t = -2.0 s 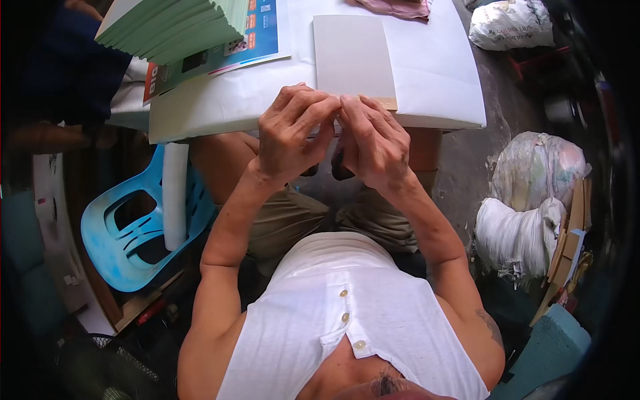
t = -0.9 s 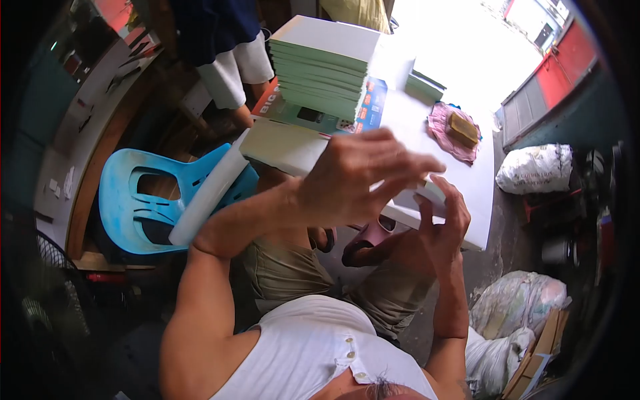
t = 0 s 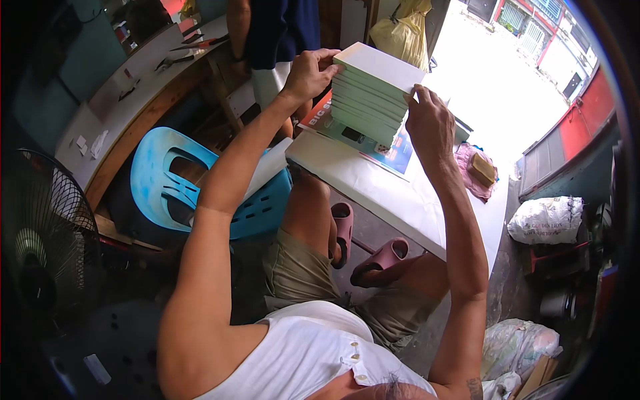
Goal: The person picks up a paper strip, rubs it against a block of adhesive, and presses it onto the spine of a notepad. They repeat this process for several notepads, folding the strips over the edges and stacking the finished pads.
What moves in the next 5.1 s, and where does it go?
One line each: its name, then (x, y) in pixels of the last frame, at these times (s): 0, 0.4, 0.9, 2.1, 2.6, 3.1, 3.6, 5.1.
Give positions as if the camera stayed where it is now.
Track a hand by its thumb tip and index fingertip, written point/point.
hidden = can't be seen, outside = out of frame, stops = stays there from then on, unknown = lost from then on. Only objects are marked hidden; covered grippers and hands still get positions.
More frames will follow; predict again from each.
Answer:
white-fronted notepad with grey back: (463, 115) (463, 115) (465, 122) (477, 126) (452, 214) (446, 218) (449, 226) (437, 220)
left hand: (342, 69)/(339, 52) (437, 126)/(447, 108) (479, 142)/(478, 119) (486, 137)/(468, 105) (423, 234)/(452, 209) (444, 242)/(453, 224) (452, 232)/(452, 216) (431, 200)/(439, 174)
right hand: (406, 101)/(418, 83) (431, 170)/(435, 170) (434, 190)/(436, 186) (449, 177)/(455, 173) (476, 229)/(479, 212) (458, 256)/(474, 242) (464, 267)/(477, 256) (431, 247)/(431, 241)

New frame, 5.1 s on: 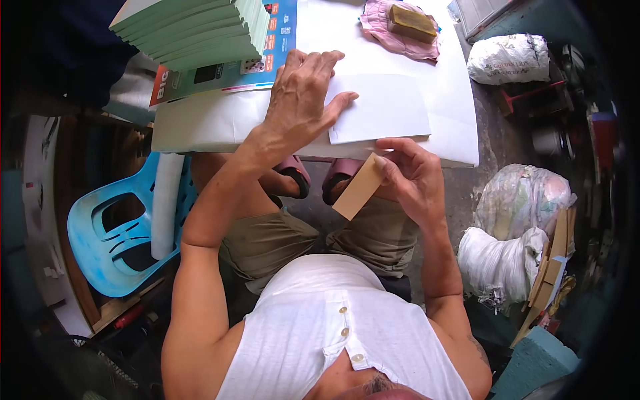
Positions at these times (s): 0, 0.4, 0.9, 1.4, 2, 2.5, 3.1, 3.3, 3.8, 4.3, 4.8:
white-fronted notepad with grey back: (378, 107) (349, 107) (358, 95) stops
brown paper strip: (360, 186) (396, 151) (360, 208) (338, 242) (362, 236) (464, 233) (471, 211) (457, 204) (435, 234) (410, 214) (440, 113)
left hand: (351, 96)/(343, 55) (330, 164)/(319, 114) (360, 197)/(369, 161) (318, 249)/(317, 239) (335, 241)/(333, 232) (445, 214)/(448, 204) (463, 193)/(461, 182) (443, 183)/(448, 174) (416, 226)/(427, 226) (351, 225)/(351, 224) (376, 116)/(376, 111)
right hand: (380, 160)/(377, 151) (415, 128)/(410, 113) (383, 201)/(381, 195) (370, 242)/(371, 220) (391, 243)/(397, 239) (472, 258)/(478, 254) (474, 234)/(477, 237) (463, 224)/(467, 228) (439, 241)/(445, 240) (441, 213)/(450, 203) (477, 122)/(482, 122)

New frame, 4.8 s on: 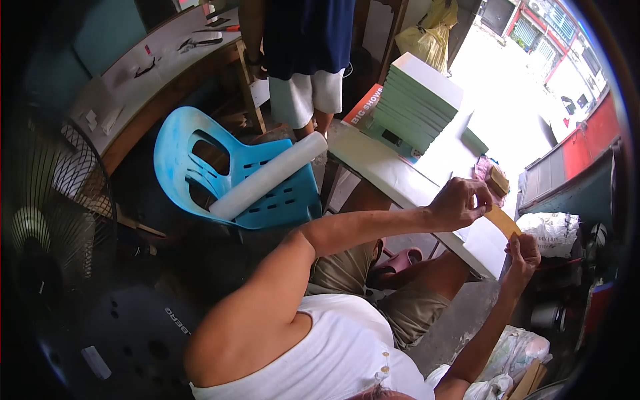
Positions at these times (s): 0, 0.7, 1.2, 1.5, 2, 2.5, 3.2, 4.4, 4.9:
brown paper strip: (503, 222) (492, 228) (513, 194) (504, 180) (501, 180) (506, 192) (519, 167) (508, 191) (507, 192)
left hand: (485, 209)/(487, 207) (477, 218)/(486, 208) (487, 180)/(487, 178) (499, 203)/(510, 174) (500, 209)/(504, 182) (501, 202)/(503, 180) (521, 163)/(514, 159) (499, 208)/(519, 181) (500, 210)/(521, 184)
right hand: (514, 236)/(516, 237) (499, 243)/(502, 241) (522, 208)/(519, 210) (509, 188)/(506, 191) (508, 191)/(506, 195) (515, 206)/(512, 209) (519, 191)/(515, 189) (510, 200)/(507, 204) (510, 201)/(506, 203)

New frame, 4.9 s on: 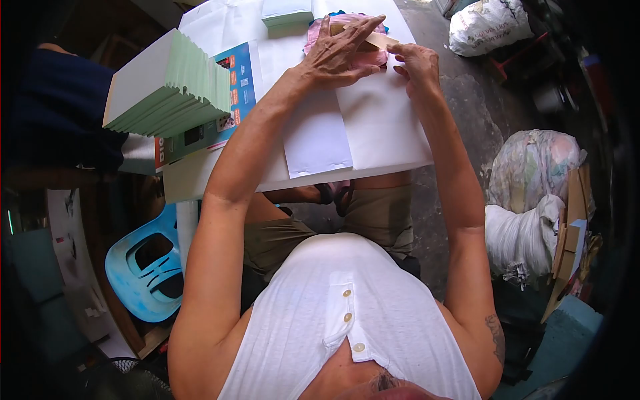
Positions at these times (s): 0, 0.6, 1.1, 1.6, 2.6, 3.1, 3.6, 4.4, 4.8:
brown paper strip: (375, 40) (411, 47) (374, 155) (327, 184) (321, 178) stops
left hand: (382, 73)/(383, 18) (355, 45)/outside (320, 94)/(325, 69) (292, 178)/(285, 154) (288, 179)/(288, 185) stops
right hand: (393, 45)/(390, 50) (428, 62)/(433, 65) (405, 158)/(412, 154) (352, 180)/(360, 182) (352, 167)/(356, 177) stops

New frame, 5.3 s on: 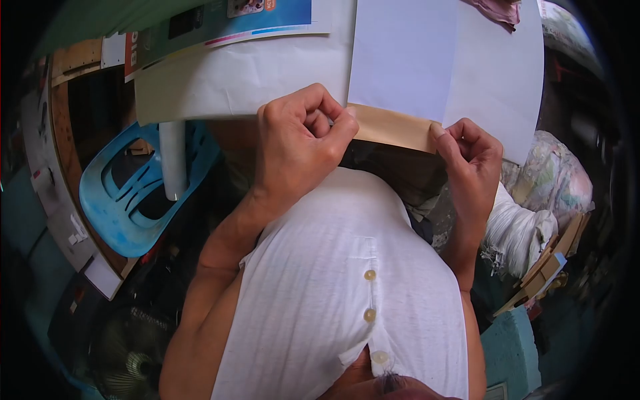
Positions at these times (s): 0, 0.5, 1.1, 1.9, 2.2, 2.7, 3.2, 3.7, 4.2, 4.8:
white-fronted notepad with grey back: (403, 55) (403, 55) (403, 55) (383, 71) (394, 73) (416, 94) (458, 162) (520, 151) (466, 102) (429, 93)
brown paper strip: (393, 128) (392, 132) (405, 118) (398, 113) (391, 121) (425, 140) (465, 155) (575, 108) (402, 133) (406, 137)
left hand: (347, 112)/(336, 128) (373, 106)/(378, 48) (384, 116)/(387, 48) (356, 117)/(391, 45) (406, 62)/outside (408, 39)/outside (466, 148)/(528, 124) unknown
right hand: (436, 126)/(441, 149) (426, 127)/(448, 128) (414, 118)/(444, 108) (438, 117)/(458, 107) (481, 110)/(491, 117) (421, 183)/(437, 149) (446, 176)/(480, 159) unknown

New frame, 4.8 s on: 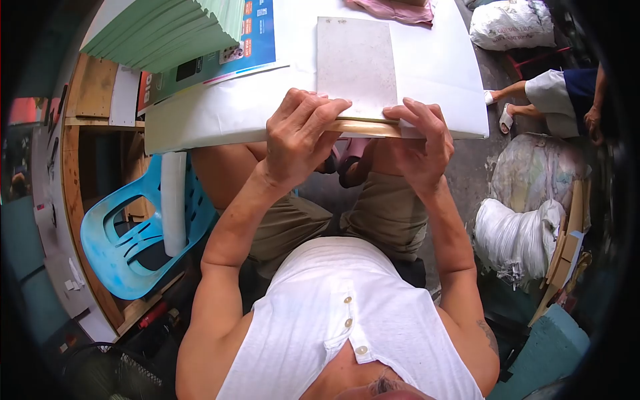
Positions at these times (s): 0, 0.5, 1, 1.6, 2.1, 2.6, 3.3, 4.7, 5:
white-fronted notepad with grey back: (356, 72) (354, 70) (350, 64) (345, 64) (346, 68) (351, 77) (356, 72) stops
brown paper strip: (362, 127) (361, 125) (360, 122) (358, 121) (356, 123) (357, 128) (360, 117) stops
left hand: (340, 123)/(346, 103) (338, 125)/(346, 99) (334, 125)/(341, 94) (341, 123)/(339, 76) (324, 126)/(336, 73) (323, 126)/(343, 83) (322, 109)/(319, 107) (320, 110)/(314, 99) (302, 92)/(306, 79)
right hand: (386, 124)/(406, 100) (381, 125)/(398, 86) (388, 127)/(405, 75) (387, 125)/(405, 72) (401, 123)/(411, 66) (406, 131)/(403, 102) (397, 109)/(401, 107) (394, 109)/(392, 92) (409, 83)/(407, 60)

